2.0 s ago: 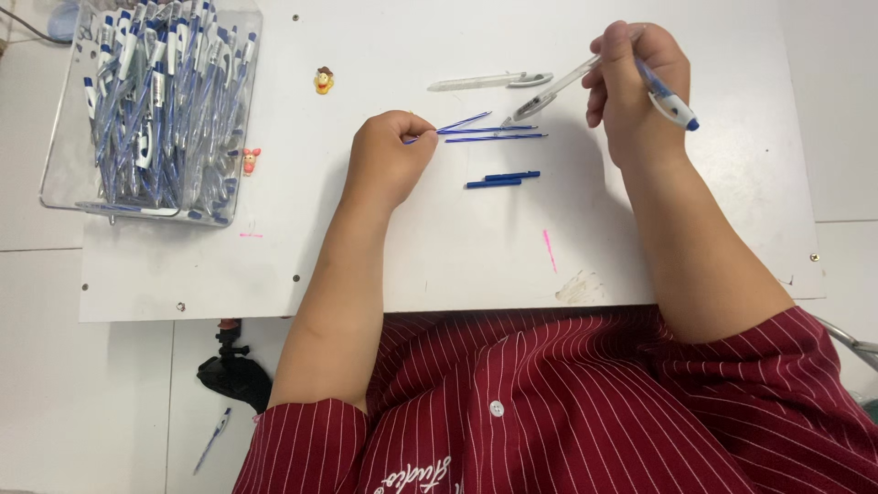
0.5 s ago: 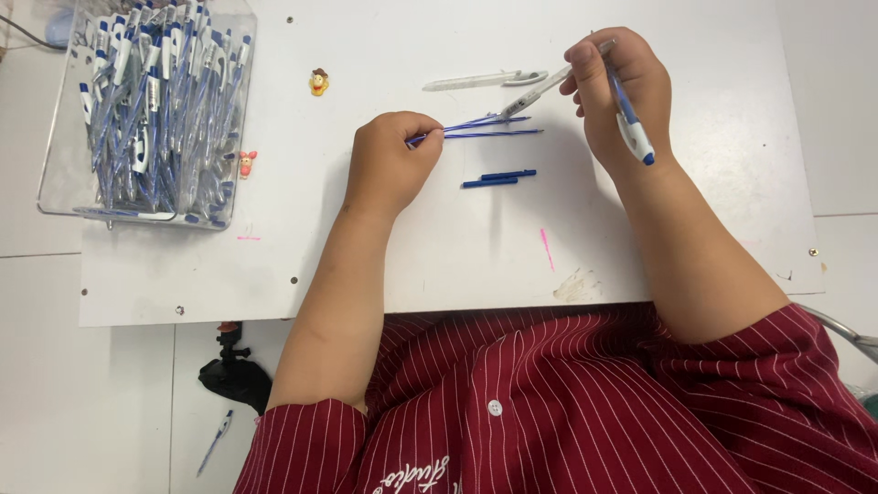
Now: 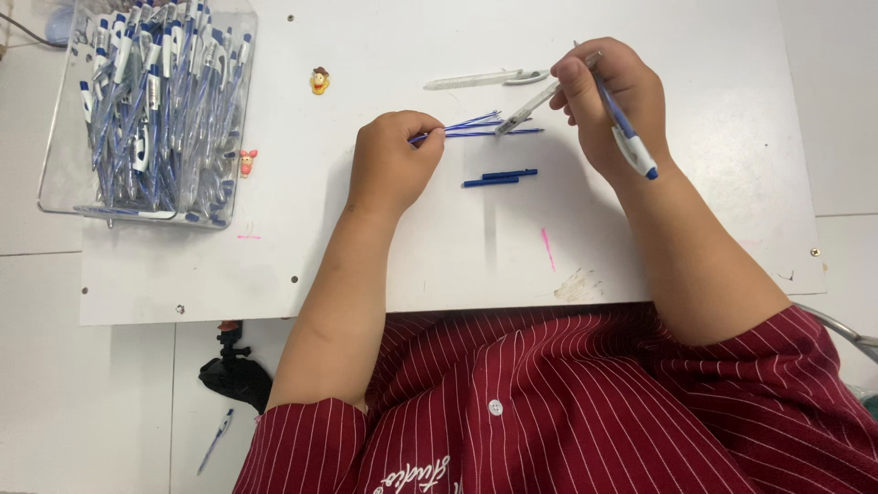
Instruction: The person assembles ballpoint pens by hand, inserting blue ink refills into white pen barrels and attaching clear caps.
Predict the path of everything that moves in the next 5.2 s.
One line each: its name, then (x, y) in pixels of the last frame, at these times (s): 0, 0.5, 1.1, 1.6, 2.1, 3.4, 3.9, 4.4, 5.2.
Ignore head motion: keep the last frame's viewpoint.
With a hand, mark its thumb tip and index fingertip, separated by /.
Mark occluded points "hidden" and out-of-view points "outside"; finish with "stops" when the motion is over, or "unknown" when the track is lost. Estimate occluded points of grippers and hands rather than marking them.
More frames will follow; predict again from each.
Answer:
blue and white ballpoint pen: (616, 114) (628, 107) (728, 92) (659, 133) (635, 148) (543, 137) (597, 110) (572, 126) (651, 97)
clear pen barrel with white clip: (547, 93) (561, 74) (642, 53) (612, 81) (594, 83) (594, 83) (583, 83) (557, 95) (557, 100)
thin blue ink refill: (454, 126) (450, 124) (483, 122) hidden hidden hidden hidden hidden hidden
bunch of blue ink refills: (488, 129) (488, 129) (491, 131) (491, 126) (469, 130) (467, 130) (468, 127) (470, 127) (455, 133)
pair of blue pen plungers: (499, 178) (499, 178) (499, 178) (499, 178) (499, 178) (522, 106) (531, 123) stops
left hand: (431, 135)/(444, 147) (425, 133)/(439, 145) (465, 135)/(475, 127) (470, 130)/(472, 128) (446, 132)/(458, 134) (447, 133)/(454, 125) (446, 135)/(465, 130) (454, 131)/(471, 125) (150, 122)/(129, 125)
right hand: (562, 59)/(558, 80) (582, 44)/(575, 60) (675, 64)/(664, 53) (634, 114)/(646, 107) (609, 121)/(631, 100) (535, 118)/(542, 100) (593, 96)/(589, 95) (563, 106)/(562, 110) (631, 79)/(639, 70)

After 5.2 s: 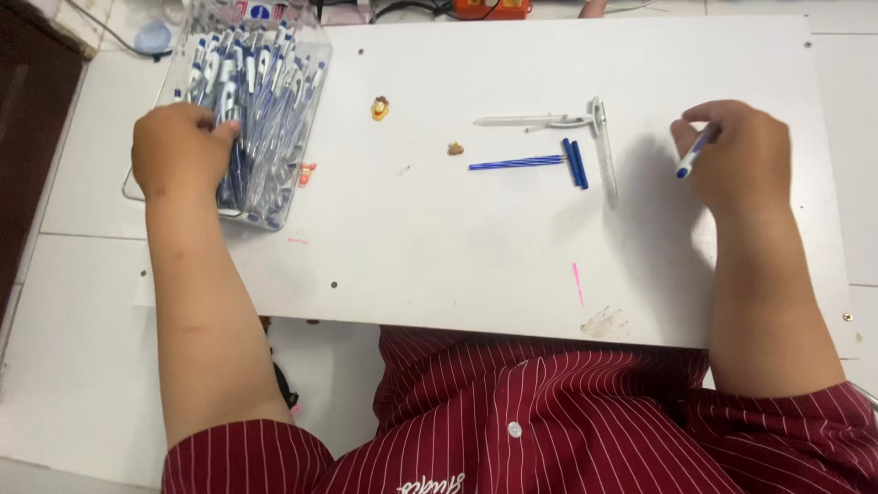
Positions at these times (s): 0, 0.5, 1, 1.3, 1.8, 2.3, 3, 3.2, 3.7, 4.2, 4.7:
blue and white ballpoint pen: (697, 147) (701, 151) (706, 165) (667, 176) (640, 187) (691, 176) (676, 162) (672, 166) (680, 161) (693, 161) (650, 197)
clear pen with white clip: (224, 123) (173, 69) (560, 140) (541, 144) (547, 151) (542, 156) (541, 197) (539, 203) (535, 196) (508, 185) (524, 197)
blue pen plunger: hidden hidden (590, 83) (568, 80) (570, 87) (572, 95) (581, 113) (583, 118) (590, 131) (540, 109) (568, 128)
left hand: (232, 122)/(212, 123) (185, 93)/(174, 109) (562, 151)/(578, 133) (544, 148)/(563, 127) (551, 158)/(563, 149) (541, 167)/(554, 151) (554, 194)/(585, 158) (557, 204)/(584, 170) (551, 193)/(584, 134) (523, 140)/(563, 107) (535, 154)/(563, 139)
right hand: (679, 128)/(687, 121) (681, 116)/(693, 108) (631, 123)/(623, 109) (588, 146)/(594, 131) (567, 148)/(568, 132) (612, 136)/(590, 131) (605, 124)/(594, 140) (604, 127)/(590, 139) (615, 120)/(590, 117) (636, 125)/(577, 137) (554, 188)/(566, 173)

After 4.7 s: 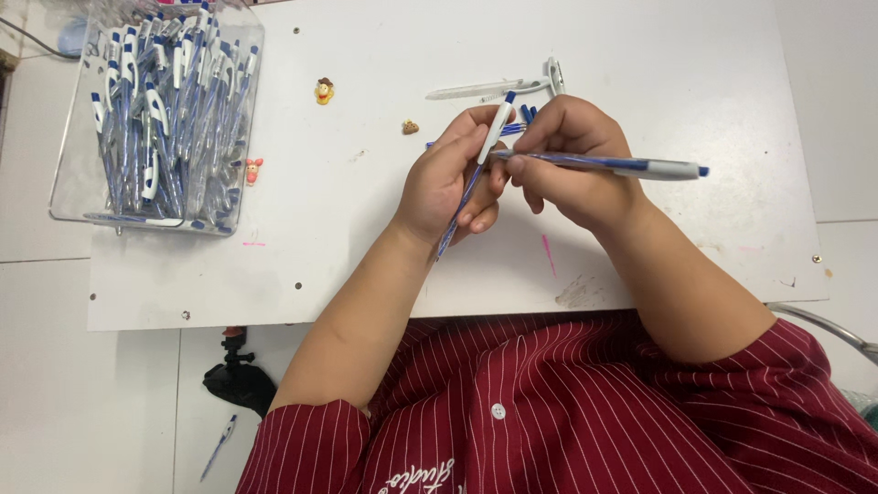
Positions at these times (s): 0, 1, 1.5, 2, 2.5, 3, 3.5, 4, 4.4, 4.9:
blue and white ballpoint pen: (599, 163) (584, 168) (578, 171) (618, 134) (637, 107) (654, 113) (599, 152) (628, 113) (574, 121) (582, 142)
clear pen with white clip: (475, 177) (474, 168) (474, 167) (484, 177) (493, 187) (475, 172) (482, 173) (497, 182) (468, 179) (480, 130)
blue pen plunger: (510, 97) (498, 89) (494, 89) (517, 104) (547, 108) (516, 78) (514, 79) (543, 107) (549, 129) (550, 122)
left hand: (480, 130)/(507, 111) (476, 117)/(506, 93) (479, 120)/(498, 91) (496, 130)/(523, 96) (509, 139)/(540, 125) (481, 118)/(518, 94) (488, 122)/(516, 93) (518, 144)/(539, 113) (473, 120)/(491, 111) (432, 102)/(428, 109)
right hand: (502, 165)/(512, 147) (497, 159)/(503, 147) (494, 155)/(499, 151) (559, 86)/(540, 67) (563, 86)/(557, 88) (597, 84)/(544, 84) (525, 132)/(516, 122) (548, 81)/(541, 90) (552, 99)/(550, 88) (517, 136)/(517, 94)

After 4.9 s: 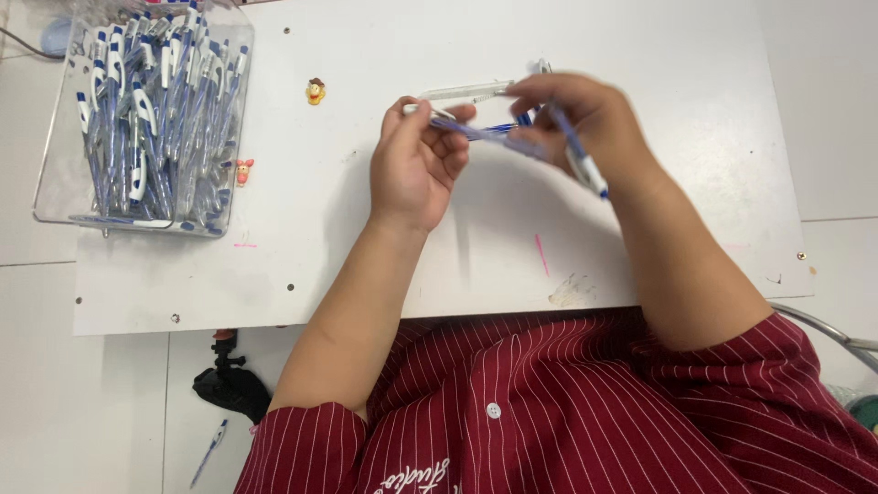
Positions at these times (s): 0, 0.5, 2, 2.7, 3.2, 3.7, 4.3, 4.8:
blue and white ballpoint pen: (573, 144) (655, 102) (577, 142) (650, 78) (576, 120) (606, 93) (596, 110) (599, 108)
clear pen with white clip: (473, 132) (588, 75) (538, 100) (653, 52) (573, 122) (564, 126) stops
thin blue ink refill: hidden hidden (498, 166) (474, 146) (474, 144) (463, 142) hidden hidden
left hand: (425, 104)/(422, 111) (508, 141)/(520, 155) (500, 176)/(507, 150) (443, 152)/(462, 131) (455, 147)/(462, 142) (388, 110)/(392, 85) (129, 117)/(125, 113) outside
right hand: (510, 138)/(510, 97) (595, 56)/(576, 76) (525, 112)/(535, 110) (634, 42)/(637, 33) (570, 111)/(577, 102) (591, 72)/(597, 74) (592, 89)/(591, 77) (589, 72)/(594, 67)

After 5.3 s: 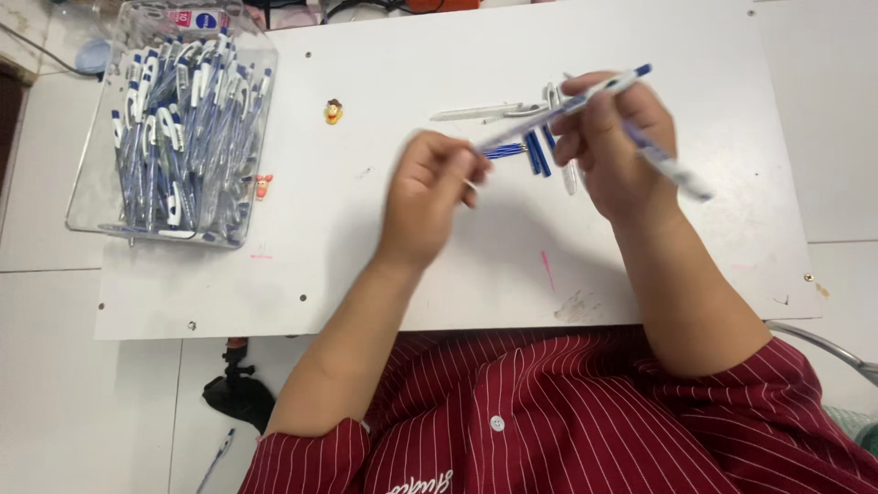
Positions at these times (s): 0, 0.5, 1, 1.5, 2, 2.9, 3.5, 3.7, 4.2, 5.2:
blue and white ballpoint pen: (652, 152) (646, 134) (607, 167) (604, 165) (630, 142) (639, 154) (628, 136) (659, 124) (618, 165) (636, 116)
clear pen with white clip: (556, 113) (503, 143) (506, 150) (506, 146) (507, 185) (470, 180) (488, 195) (480, 189) (485, 188) (505, 190)
blue pen plunger: (643, 70) (534, 76) (523, 75) (518, 73) (521, 83) (525, 101) (548, 126) (546, 109) (544, 101) (588, 114)
left hand: (464, 154)/(464, 153) (503, 133)/(515, 145) (506, 146)/(527, 123) (505, 150)/(521, 123) (512, 178)/(537, 132) (481, 175)/(511, 107) (507, 192)/(542, 130) (500, 181)/(535, 119) (495, 187)/(531, 114) (513, 184)/(529, 122)
right hand: (596, 93)/(569, 94) (583, 87)/(558, 95) (527, 146)/(526, 120) (531, 143)/(523, 128) (561, 106)/(543, 115) (581, 93)/(545, 100) (556, 101)/(546, 126) (616, 66)/(556, 87) (535, 143)/(526, 117) (573, 92)/(585, 88)

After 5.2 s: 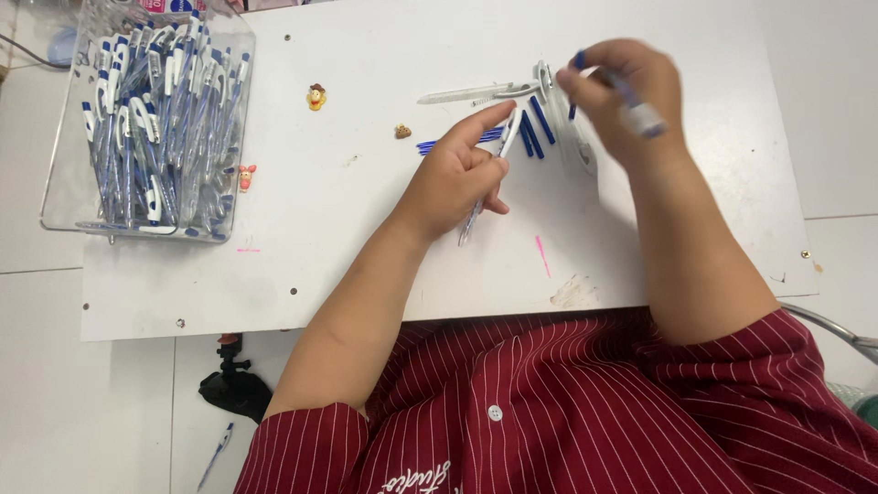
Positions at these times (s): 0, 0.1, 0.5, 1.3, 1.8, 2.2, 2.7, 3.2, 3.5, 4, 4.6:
blue and white ballpoint pen: (624, 93) (573, 124) (550, 139) (623, 134) (703, 79) (662, 89) (640, 96) (605, 89) (593, 101) (632, 85) (609, 100)
clear pen with white clip: (491, 176) (480, 168) (481, 163) (542, 90) (596, 52) (603, 48) (589, 55) (592, 121) (586, 123) (573, 121) (573, 121)
blue pen plunger: (575, 93) (551, 94) (538, 110) (541, 115) stops
thin blue ink refill: hidden hidden hidden hidden (486, 124) (441, 122) (437, 108) (472, 158) (470, 142) hidden hidden
left hand: (498, 169)/(513, 104) (489, 159)/(497, 95) (485, 156)/(485, 89) (475, 111)/(488, 123) (472, 134)/(480, 140) (426, 133)/(437, 121) (423, 122)/(433, 104) (468, 154)/(455, 118) (461, 143)/(464, 131) (305, 87)/(314, 78) (132, 160)/(137, 166)
right hand: (558, 71)/(571, 66) (534, 110)/(546, 96) (530, 114)/(539, 97) (547, 80)/(536, 83) (645, 4)/(621, 23) (621, 11)/(614, 36) (593, 28)/(590, 51) (572, 69)/(593, 90) (565, 87)/(579, 94) (603, 56)/(608, 66) (590, 77)/(590, 84)

